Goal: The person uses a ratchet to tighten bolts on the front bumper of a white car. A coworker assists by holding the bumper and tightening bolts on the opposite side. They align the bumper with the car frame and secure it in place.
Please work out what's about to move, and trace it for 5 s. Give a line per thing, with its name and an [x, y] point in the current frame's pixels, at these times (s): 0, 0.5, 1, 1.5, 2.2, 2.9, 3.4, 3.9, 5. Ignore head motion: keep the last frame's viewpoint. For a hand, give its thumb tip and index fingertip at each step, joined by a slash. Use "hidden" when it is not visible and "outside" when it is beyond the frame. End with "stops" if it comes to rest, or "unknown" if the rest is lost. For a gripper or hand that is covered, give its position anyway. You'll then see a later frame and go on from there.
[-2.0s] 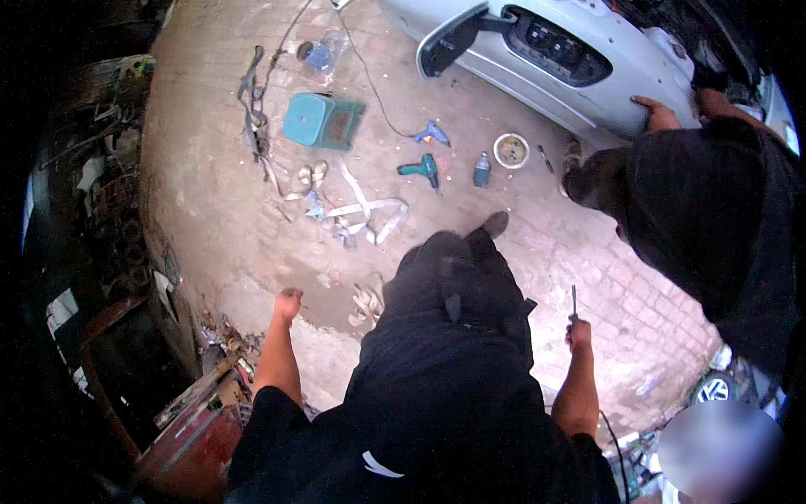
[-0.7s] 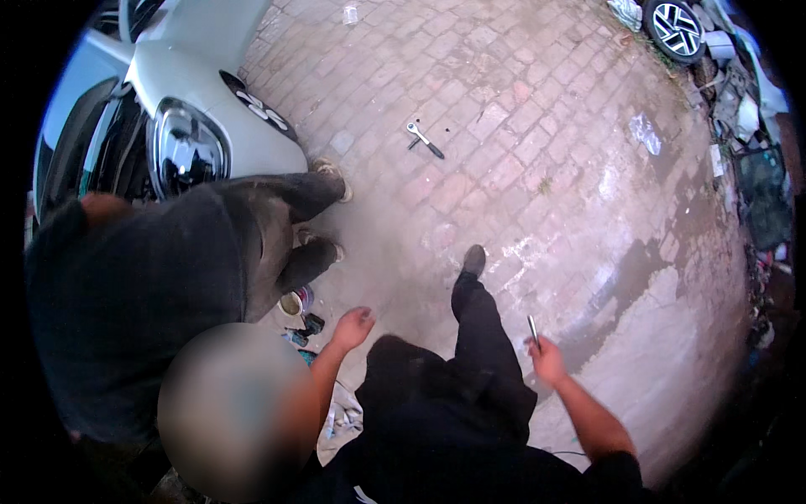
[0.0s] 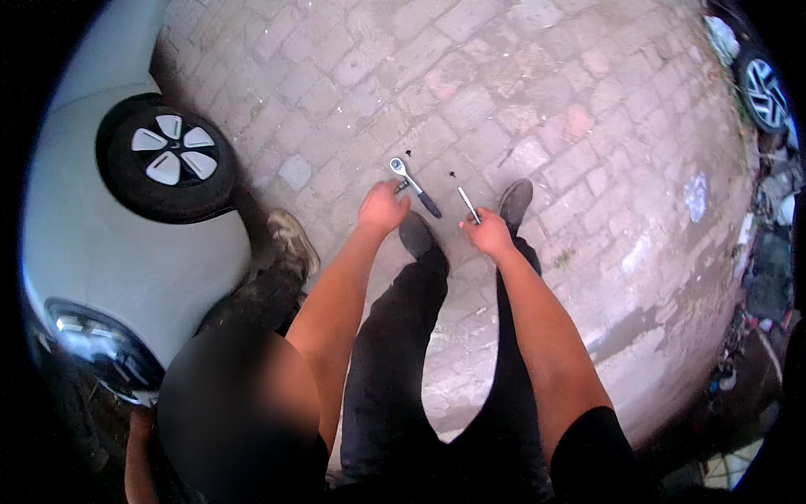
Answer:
teal-handled socket driver: [474, 213] [472, 161] [364, 335] [127, 442] [77, 408] [157, 448] [111, 435] [104, 380] [114, 387]
small black bolt: [409, 152] hidden hidden hidden hidden [188, 476] hidden hidden hidden
left hand: [406, 198]/[397, 183] [416, 151]/[415, 148] [357, 341]/[375, 328] [155, 450]/[154, 443] [106, 417]/[103, 404] [200, 452]/[203, 448] [161, 389]/[163, 388] [144, 355]/[149, 348] [151, 370]/[164, 381]
right hand: [463, 223]/[473, 220] [454, 173]/[463, 170] [363, 361]/[369, 349] [145, 470]/[125, 434] unknown

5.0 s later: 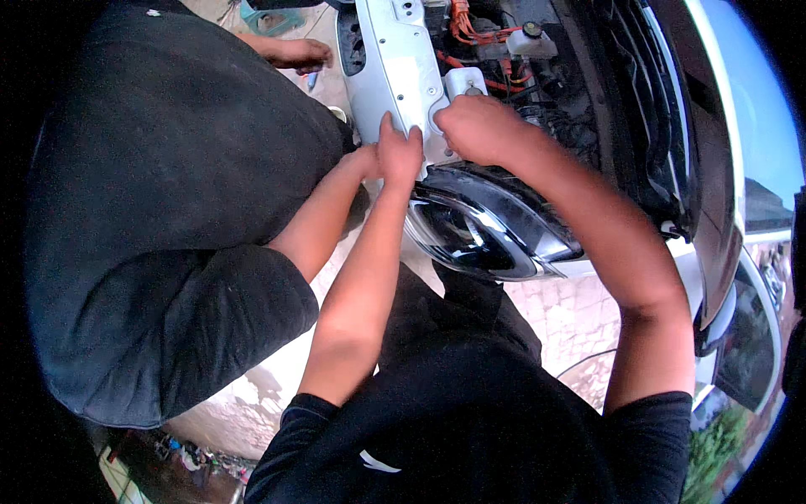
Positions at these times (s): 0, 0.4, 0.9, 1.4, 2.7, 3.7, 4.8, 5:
teal-handled socket driver: [451, 139] [457, 150] [458, 152] [459, 146] [470, 143] [471, 153] [466, 161] [468, 160]
left hand: [410, 128]/[384, 114] [405, 95]/[373, 89] [397, 75]/[369, 73] [403, 80]/[379, 72] [399, 63]/[377, 64] [395, 54]/[379, 64] [373, 85]/[363, 83] [343, 183]/[348, 180]
right hand: [457, 138]/[457, 130] [459, 153]/[471, 147] [463, 157]/[476, 144] [458, 146]/[485, 142] [484, 148]/[499, 145] [489, 161]/[492, 147] [472, 168]/[485, 160] [470, 163]/[490, 161]

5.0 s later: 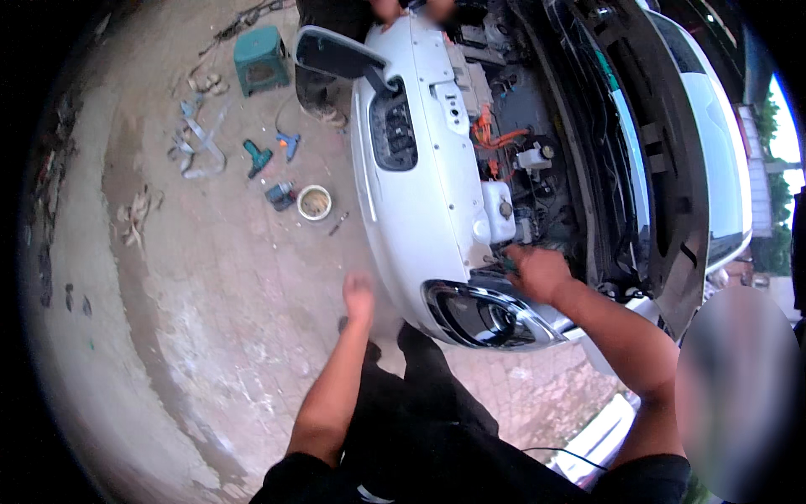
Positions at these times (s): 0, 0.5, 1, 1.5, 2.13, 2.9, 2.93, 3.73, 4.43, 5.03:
teal-handled socket driver: [506, 263] [503, 261] [515, 276] [506, 271] [503, 276] [439, 136] [437, 133] [463, 80] [460, 66] [458, 60]
left hand: [361, 275]/[365, 272] [301, 301]/[307, 296] [296, 247]/[301, 243] [265, 179]/[267, 180] [368, 140]/[370, 144] [413, 94]/[417, 98] [414, 91]/[418, 95] [429, 89]/[437, 102] [400, 54]/[391, 67] [419, 69]/[374, 67]
right hand: [511, 267]/[521, 263] [513, 273]/[516, 271] [514, 283]/[524, 287] [506, 287]/[515, 283] [512, 271]/[515, 281] [449, 155]/[447, 154] [448, 151]/[445, 152] [462, 79]/[465, 88] [459, 64]/[466, 75] [462, 59]/[472, 73]

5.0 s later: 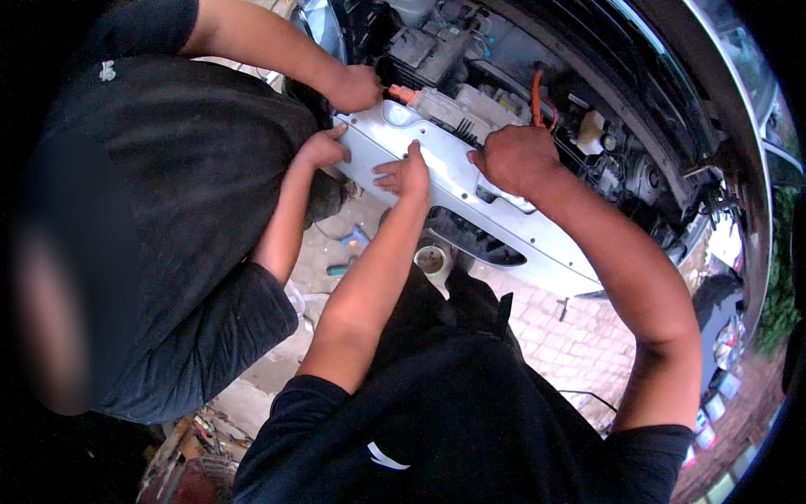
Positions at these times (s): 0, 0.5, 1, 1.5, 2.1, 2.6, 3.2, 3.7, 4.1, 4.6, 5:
teal-handled socket driver: [477, 156] [478, 150] [475, 154] [476, 156] [478, 154] [481, 164] [482, 165] [484, 161] [486, 156] [516, 162] [565, 261]
left hand: [413, 141]/[371, 174] [416, 152]/[374, 174] [416, 171]/[394, 165] [456, 184]/[447, 162] [488, 163]/[484, 145] [490, 173]/[489, 155] [486, 172]/[484, 147] [485, 165]/[485, 143] [470, 193]/[466, 167] [371, 170]/[353, 164] [365, 174]/[351, 171]
right hand: [485, 159]/[503, 155] [483, 157]/[497, 152] [487, 157]/[496, 154] [479, 158]/[494, 151] [492, 161]/[499, 155] [495, 169]/[497, 156] [499, 166]/[507, 162] [500, 160]/[501, 147] [487, 160]/[501, 150] [519, 167]/[526, 152] [578, 264]/[577, 263]

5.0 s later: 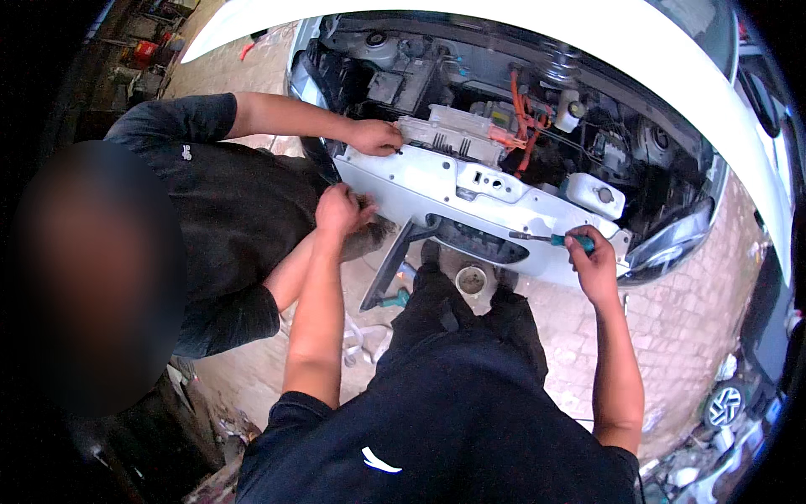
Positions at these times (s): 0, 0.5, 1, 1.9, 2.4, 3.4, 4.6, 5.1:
teal-handled socket driver: [554, 239] [575, 256] [593, 264] [572, 277] [581, 270] [587, 287] [609, 226] [602, 226]
small black bolt: hidden hidden [378, 210] [406, 220] [524, 229] hidden hidden hidden
left hand: [366, 198]/[356, 198] [386, 223]/[375, 216] [384, 222]/[375, 213] [404, 226]/[403, 215] [521, 226]/[525, 221] [559, 235]/[562, 239] [532, 252]/[539, 254] [527, 257]/[533, 256]
right hand: [568, 239]/[569, 240] [590, 260]/[589, 257] [607, 269]/[605, 267] [596, 285]/[591, 278] [600, 283]/[596, 276] [596, 307]/[601, 294] [612, 229]/[622, 232] [606, 223]/[615, 220]

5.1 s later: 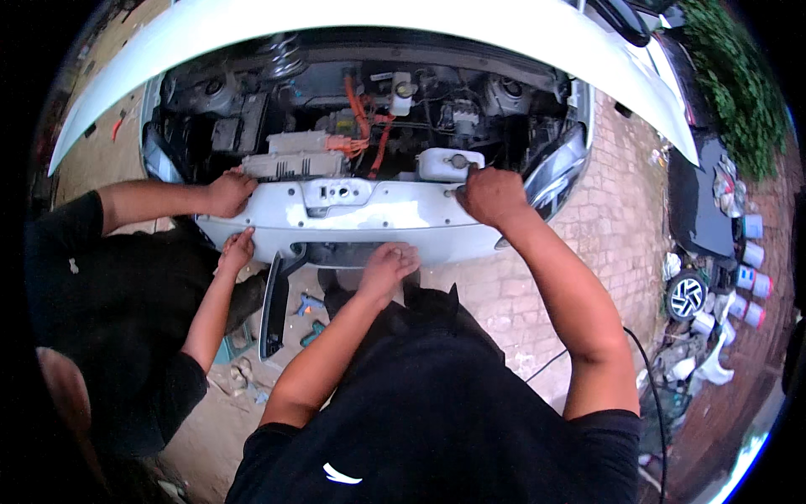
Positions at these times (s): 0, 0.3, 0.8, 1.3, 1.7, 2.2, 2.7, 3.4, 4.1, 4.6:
left hand: [400, 251]/[406, 247] [401, 246]/[406, 245] [378, 239]/[380, 249] [376, 229]/[374, 247] [379, 229]/[379, 251] [376, 229]/[375, 248] [378, 230]/[377, 248] [363, 249]/[375, 240] [368, 233]/[362, 253] [367, 233]/[374, 245]
right hand: [464, 188]/[474, 181] [465, 189]/[468, 183] [465, 185]/[471, 182] [475, 184]/[487, 183] [475, 191]/[483, 193] [474, 198]/[478, 196] [478, 192]/[482, 183] [471, 192]/[478, 188] [482, 188]/[493, 185] [484, 201]/[491, 197]

